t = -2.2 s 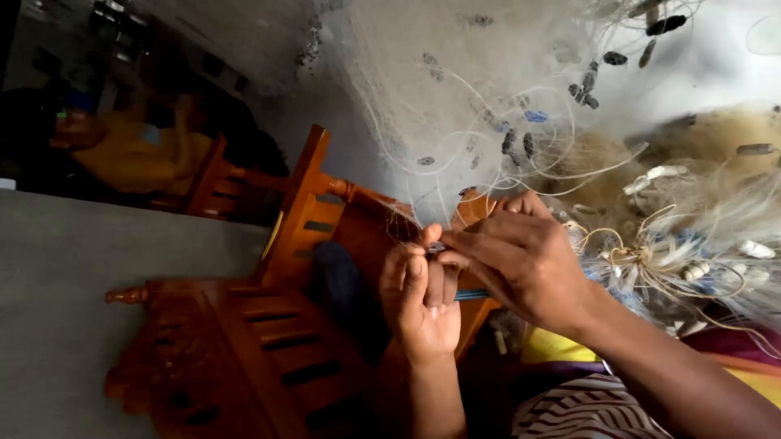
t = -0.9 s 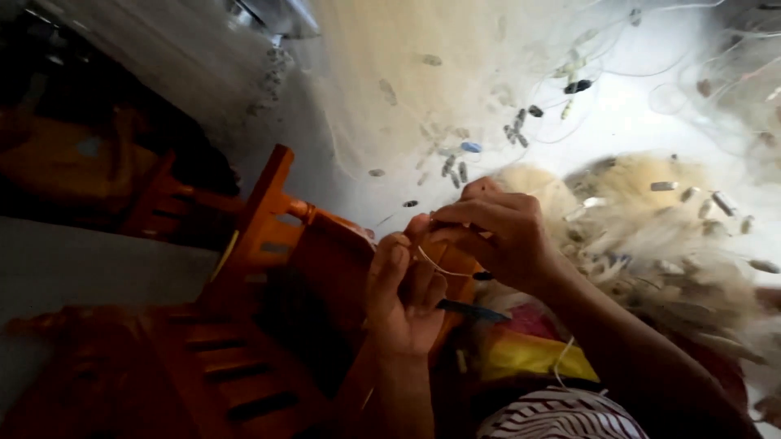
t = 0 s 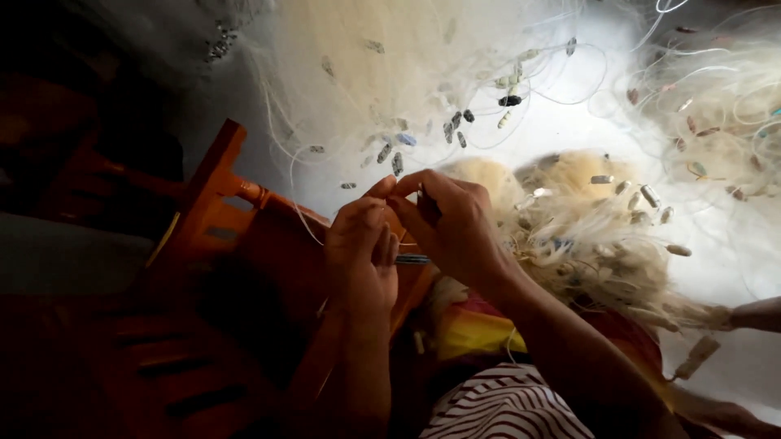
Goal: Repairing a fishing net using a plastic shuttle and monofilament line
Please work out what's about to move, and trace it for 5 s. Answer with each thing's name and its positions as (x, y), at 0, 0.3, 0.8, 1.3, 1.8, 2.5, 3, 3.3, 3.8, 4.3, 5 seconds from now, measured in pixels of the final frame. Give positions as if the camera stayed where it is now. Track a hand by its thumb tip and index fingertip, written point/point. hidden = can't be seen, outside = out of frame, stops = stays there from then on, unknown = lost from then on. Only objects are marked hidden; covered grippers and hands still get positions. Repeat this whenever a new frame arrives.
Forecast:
blue plastic netting shuttle: (410, 259) (416, 263) (412, 257) (423, 274) (431, 281) (437, 282) (421, 280) (335, 293) (335, 296) (373, 284) (426, 224)
blue-handled scissors: hidden hidden hidden hidden hidden hidden hidden (497, 243) (389, 279) (383, 272) (383, 272)
white fishing net with dark sinkers: (390, 79) (386, 65) (391, 78) (395, 79) (414, 78) (430, 62) (431, 76) (395, 109) (358, 82) (358, 62) (347, 80)
left hand: (376, 209)/(381, 205) (367, 213)/(370, 207) (396, 221)/(394, 211) (362, 218)/(368, 214) (376, 224)/(382, 222) (375, 231)/(382, 226) (352, 233)/(362, 224) (226, 259)/(235, 247) (239, 256)/(245, 244) (276, 243)/(280, 228) (340, 234)/(322, 216)
right hand: (394, 202)/(397, 192) (410, 189)/(411, 189) (408, 197)/(406, 200) (440, 201)/(416, 196) (410, 210)/(415, 202) (413, 209)/(413, 196) (478, 188)/(460, 204) (533, 209)/(533, 216) (410, 260)/(430, 256) (374, 321)/(387, 272) (437, 213)/(422, 211)

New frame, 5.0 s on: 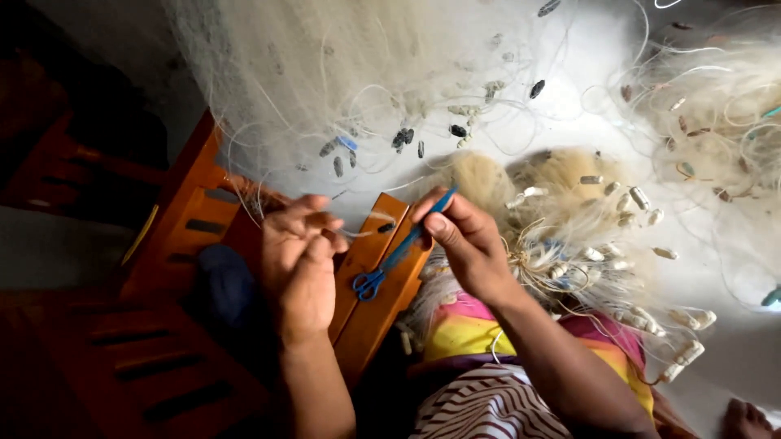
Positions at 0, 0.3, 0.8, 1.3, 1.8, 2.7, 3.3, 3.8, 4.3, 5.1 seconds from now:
blue plastic netting shuttle: (417, 229) (402, 231) (476, 191) (396, 256) (440, 246) (468, 248) (453, 242) (429, 254) (352, 177) (357, 183)
white fishing net with dark sinkers: (336, 73) (333, 80) (339, 73) (337, 71) (373, 80) (396, 76) (381, 87) (373, 87) (349, 42) (333, 4)
left hand: (327, 240)/(307, 220) (402, 273)/(336, 224) (384, 261)/(347, 236) (365, 268)/(327, 252) (369, 256)/(332, 246) (363, 253)/(322, 241) (364, 255)/(327, 247) (354, 253)/(317, 251) (263, 246)/(280, 243) (266, 222)/(269, 222)
right hand: (430, 217)/(413, 215) (398, 233)/(390, 229) (469, 203)/(454, 188) (367, 268)/(366, 253) (389, 251)/(390, 242) (406, 256)/(409, 246) (393, 287)/(398, 212) (371, 263)/(373, 257) (313, 187)/(309, 191) (317, 204)/(314, 207)

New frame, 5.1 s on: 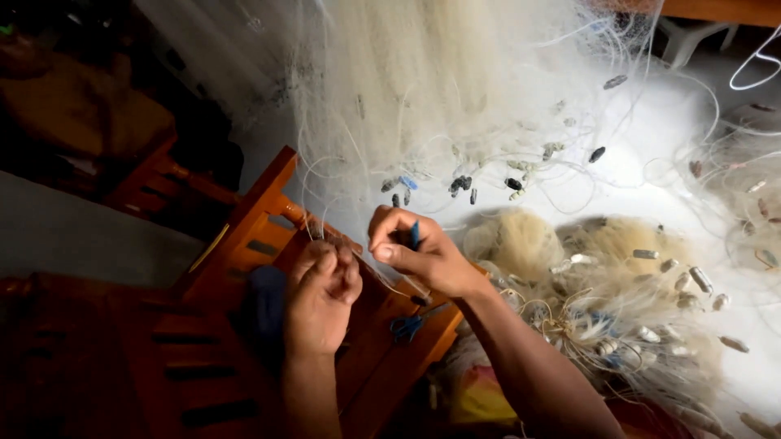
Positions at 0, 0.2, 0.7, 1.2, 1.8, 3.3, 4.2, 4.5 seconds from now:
blue plastic netting shuttle: (415, 235) (439, 247) (480, 275) (534, 280) (548, 291) (415, 246) (405, 298) (511, 285)
white fishing net with dark sinkers: (415, 91) (416, 97) (453, 116) (502, 118) (531, 133) (434, 121) (411, 127) (407, 136)
left hand: (331, 257)/(333, 258) (347, 270)/(348, 268) (386, 291)/(397, 293) (426, 289)/(429, 291) (472, 308)/(457, 308) (381, 280)/(338, 282) (376, 276)/(340, 280) (367, 280)/(338, 286)
right hand: (378, 249)/(374, 252) (390, 264)/(387, 256) (433, 285)/(424, 281) (481, 287)/(471, 280) (497, 299)/(489, 291) (409, 244)/(405, 248) (405, 310)/(409, 267) (525, 306)/(548, 306)

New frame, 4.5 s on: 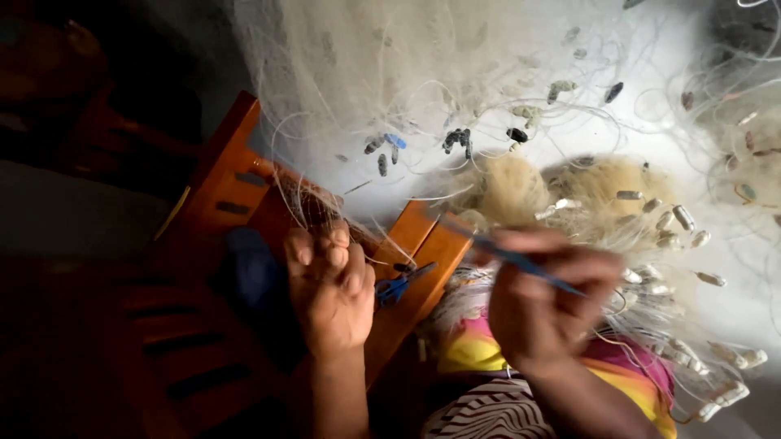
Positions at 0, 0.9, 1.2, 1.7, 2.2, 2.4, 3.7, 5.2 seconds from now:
blue plastic netting shuttle: (512, 257) (437, 247) (455, 241) (472, 227) (485, 233) (512, 231) (484, 169) hidden
white fishing net with dark sinkers: (378, 73) (414, 84) (403, 86) (451, 80) (460, 75) (472, 78) (386, 51) hidden
tied net bundle with white floats: (586, 238) (586, 238) (586, 238) (586, 238) (586, 238) (586, 238) (586, 238) (554, 235)
left hand: (343, 256)/(309, 264) (410, 244)/(360, 252) (422, 238)/(373, 245) (450, 225)/(401, 230) (459, 233)/(411, 236) (462, 232)/(412, 236) (424, 202)/(410, 179) (561, 306)/(555, 254)
right hand: (529, 282)/(556, 280) (431, 247)/(423, 234) (449, 243)/(443, 231) (471, 228)/(462, 212) (497, 237)/(487, 224) (522, 239)/(505, 228) (437, 170)/(433, 167) unknown

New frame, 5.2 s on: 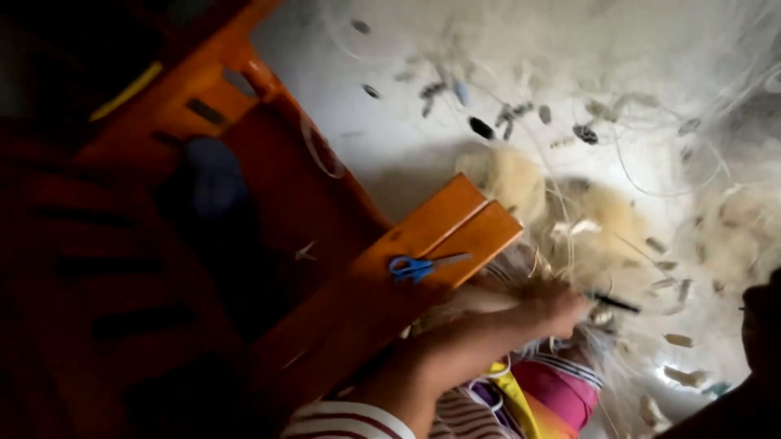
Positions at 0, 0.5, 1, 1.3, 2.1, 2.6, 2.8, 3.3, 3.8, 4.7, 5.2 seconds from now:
blue plastic netting shuttle: hidden hidden outside outside (757, 288) (757, 305) (748, 304) (667, 286) (659, 277) (769, 331) (708, 328)
white fishing net with dark sinkers: hidden hidden (582, 94) (593, 102) outside outside outside (734, 40) (685, 55) (695, 52) (682, 77)
tied net bundle with white floats: (567, 268) (575, 331) (559, 314) (544, 329) (570, 315) stops
left hand: (566, 333)/(579, 286) (538, 400)/(535, 399) (541, 397)/(549, 338) (501, 401)/(497, 386) (570, 280)/(557, 288) (638, 117)/(652, 115) (590, 140)/(609, 136) (575, 176)/(556, 173) (570, 189)/(550, 170) (662, 211)/(656, 217) (612, 195)/(610, 206)

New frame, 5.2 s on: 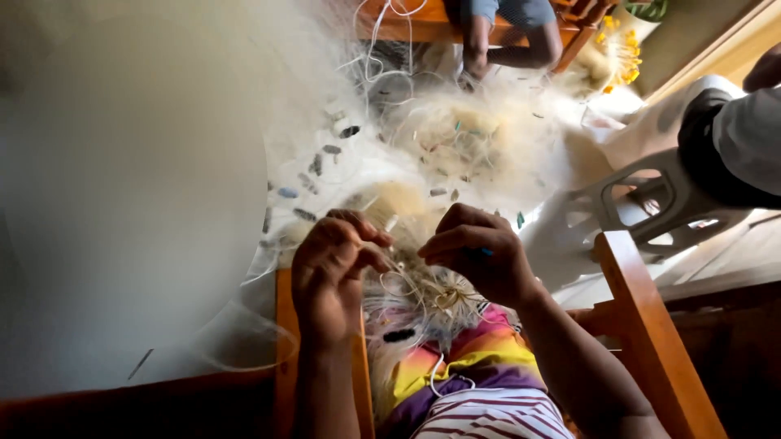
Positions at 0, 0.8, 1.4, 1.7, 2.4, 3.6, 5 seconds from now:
blue plastic netting shuttle: (486, 252) (410, 253) (394, 248) (399, 240) (359, 253) (378, 249) (326, 240)
white fishing net with dark sinkers: (287, 134) (247, 86) (225, 81) (229, 78) (227, 112) (225, 115) (224, 131)
left hand: (349, 244)/(358, 246) (304, 290)/(304, 286) (261, 299)/(273, 301) (308, 289)/(306, 283) (305, 272)/(308, 264) (283, 272)/(285, 272) (242, 314)/(257, 312)
right hand: (424, 257)/(423, 256) (365, 267)/(357, 264) (351, 268)/(341, 265) (349, 259)/(340, 254) (318, 281)/(296, 277) (322, 269)/(317, 265) (300, 270)/(291, 277)

